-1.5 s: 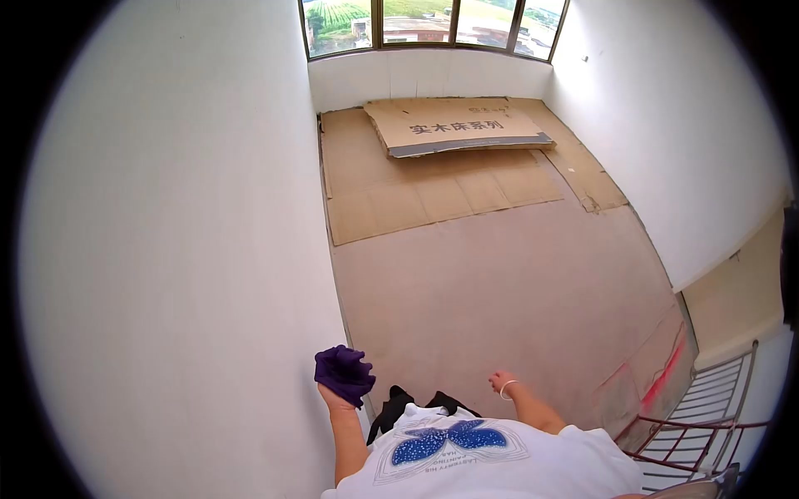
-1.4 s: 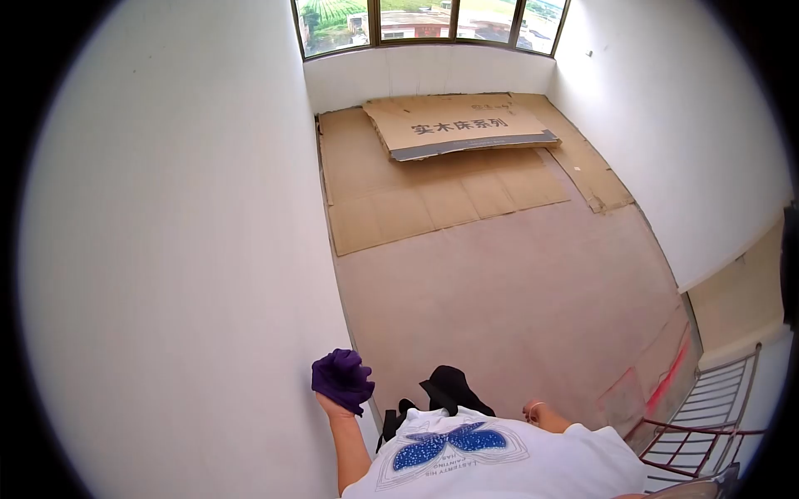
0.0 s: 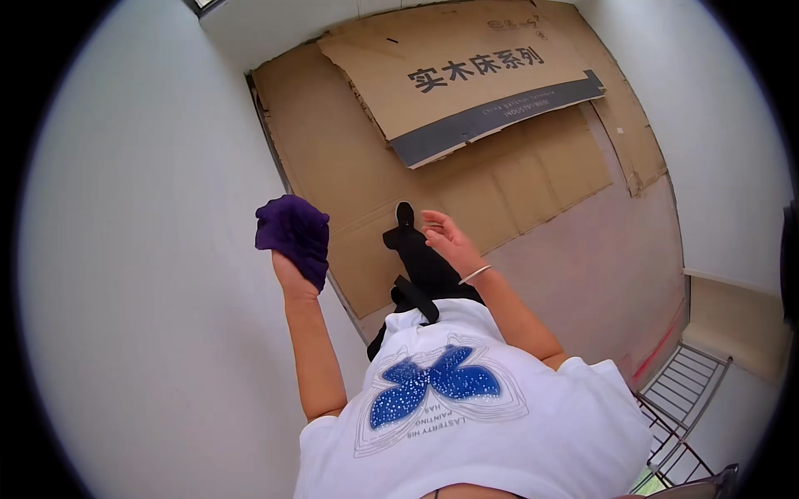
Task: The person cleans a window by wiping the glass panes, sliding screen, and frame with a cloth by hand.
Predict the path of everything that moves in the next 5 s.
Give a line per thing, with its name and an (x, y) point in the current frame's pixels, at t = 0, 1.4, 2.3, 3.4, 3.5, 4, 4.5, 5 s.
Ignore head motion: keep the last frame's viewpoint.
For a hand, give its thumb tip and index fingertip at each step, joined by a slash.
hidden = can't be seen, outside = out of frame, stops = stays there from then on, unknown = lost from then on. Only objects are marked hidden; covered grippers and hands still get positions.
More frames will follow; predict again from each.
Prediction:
purple cloth: (295, 235) outside hidden hidden hidden hidden hidden hidden
left hand: (279, 217)/(301, 206) outside unknown
right hand: (431, 227)/(424, 210) outside unknown

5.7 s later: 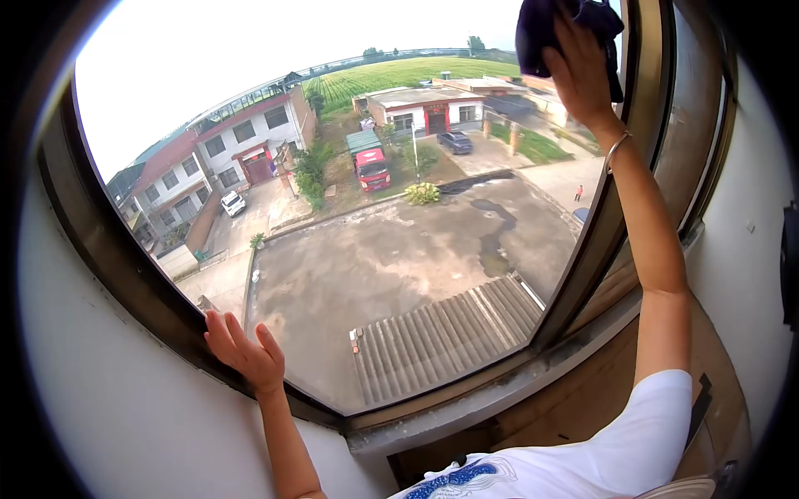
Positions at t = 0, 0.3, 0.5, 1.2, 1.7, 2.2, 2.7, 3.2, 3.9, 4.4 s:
purple cloth: (568, 37) (428, 19) (328, 258) hidden hidden (123, 131) (196, 269) (118, 237) (289, 351) (219, 188)
left hand: (257, 328)/(227, 306) (257, 324)/(230, 305) (256, 326)/(229, 307) (276, 380)/(249, 364) (281, 401)/(262, 384) (297, 410)/(276, 390) (322, 423)/(300, 406) (301, 437)/(277, 420) (326, 457)/(303, 439) (295, 421)/(272, 410)
right hand: (538, 64)/(530, 32) (372, 30)/outside (355, 287)/(311, 278) unknown

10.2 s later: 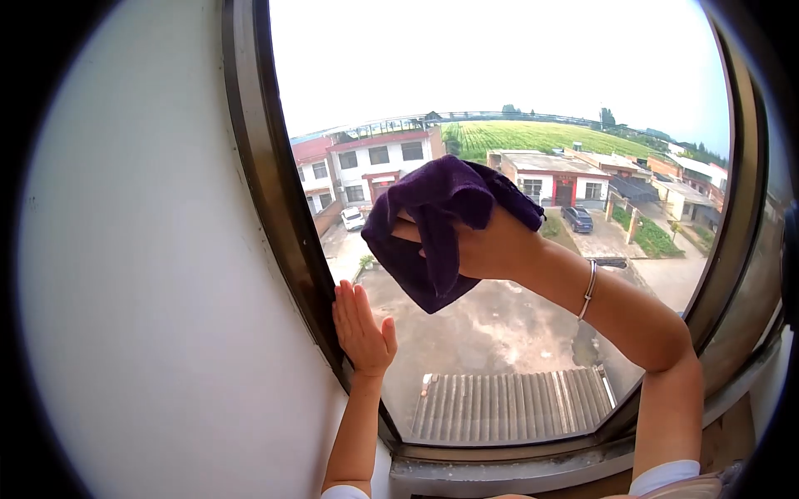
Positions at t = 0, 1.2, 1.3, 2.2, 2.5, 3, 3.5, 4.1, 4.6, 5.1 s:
purple cloth: (439, 222) (675, 50) (652, 40) (679, 294) (667, 338) (711, 243) (643, 264) (689, 228) (664, 234) (683, 138)
right hand: (424, 241)/(397, 227) (630, 29)/(642, 8) (604, 26)/outside unknown

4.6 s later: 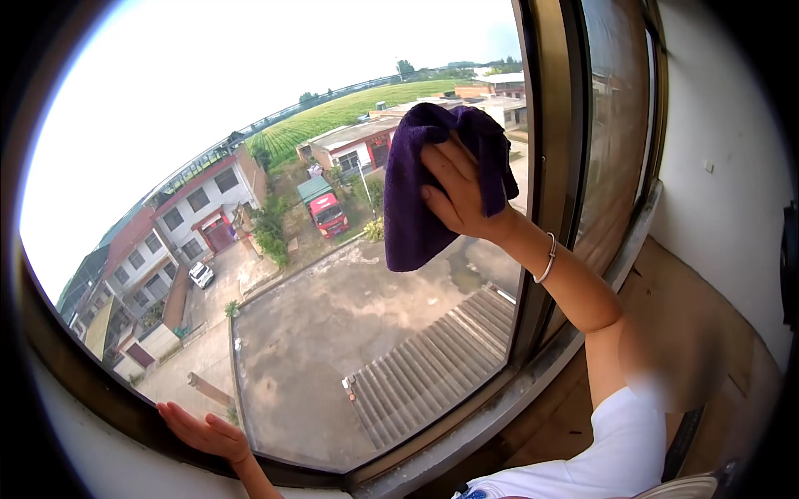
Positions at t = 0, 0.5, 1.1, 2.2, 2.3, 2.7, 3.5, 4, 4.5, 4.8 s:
purple cloth: (439, 175) (423, 45) (127, 78) outside (128, 37) hidden hidden (108, 406) (300, 489) (117, 409)
left hand: (204, 415)/(167, 401) (203, 417)/(166, 403) (204, 417)/(166, 404) (205, 419)/(171, 401) (205, 418)/(172, 401) (211, 433)/(182, 412) outside outside outside outside
right hand: (419, 187)/(411, 145) (415, 28)/outside (102, 103)/(96, 66) unknown

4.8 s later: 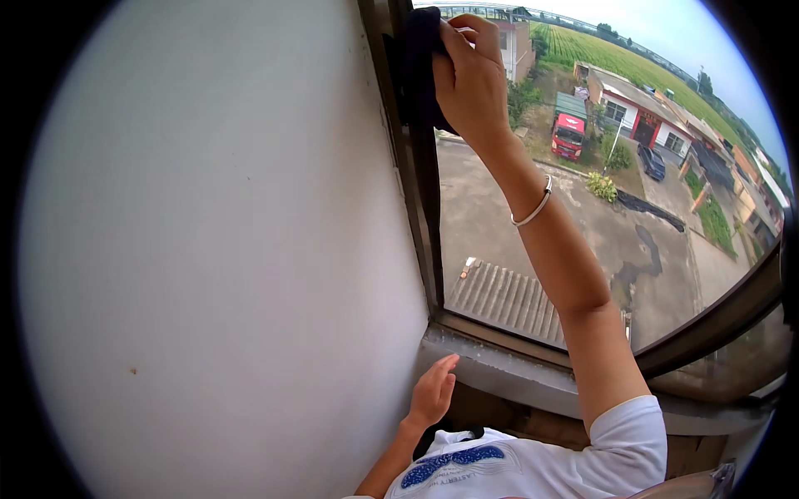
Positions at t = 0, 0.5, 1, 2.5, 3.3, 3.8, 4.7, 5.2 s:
purple cloth: (424, 69) (428, 175) (450, 180) (438, 85) (460, 118) (455, 126) (430, 90) (426, 91)
left hand: (452, 374)/(455, 360) (451, 373)/(454, 362) (460, 382)/(463, 377) (447, 124)/(437, 92) (476, 138)/(456, 106) (465, 140)/(444, 111) (455, 101)/(431, 83) (440, 95)/(423, 76)
right hand: (442, 60)/(436, 35) (442, 187)/(431, 166) (444, 141)/(431, 104) (561, 382)/(559, 374) (555, 383)/(555, 378) (586, 374)/(585, 369) (585, 386)/(585, 382) (588, 375)/(587, 371)

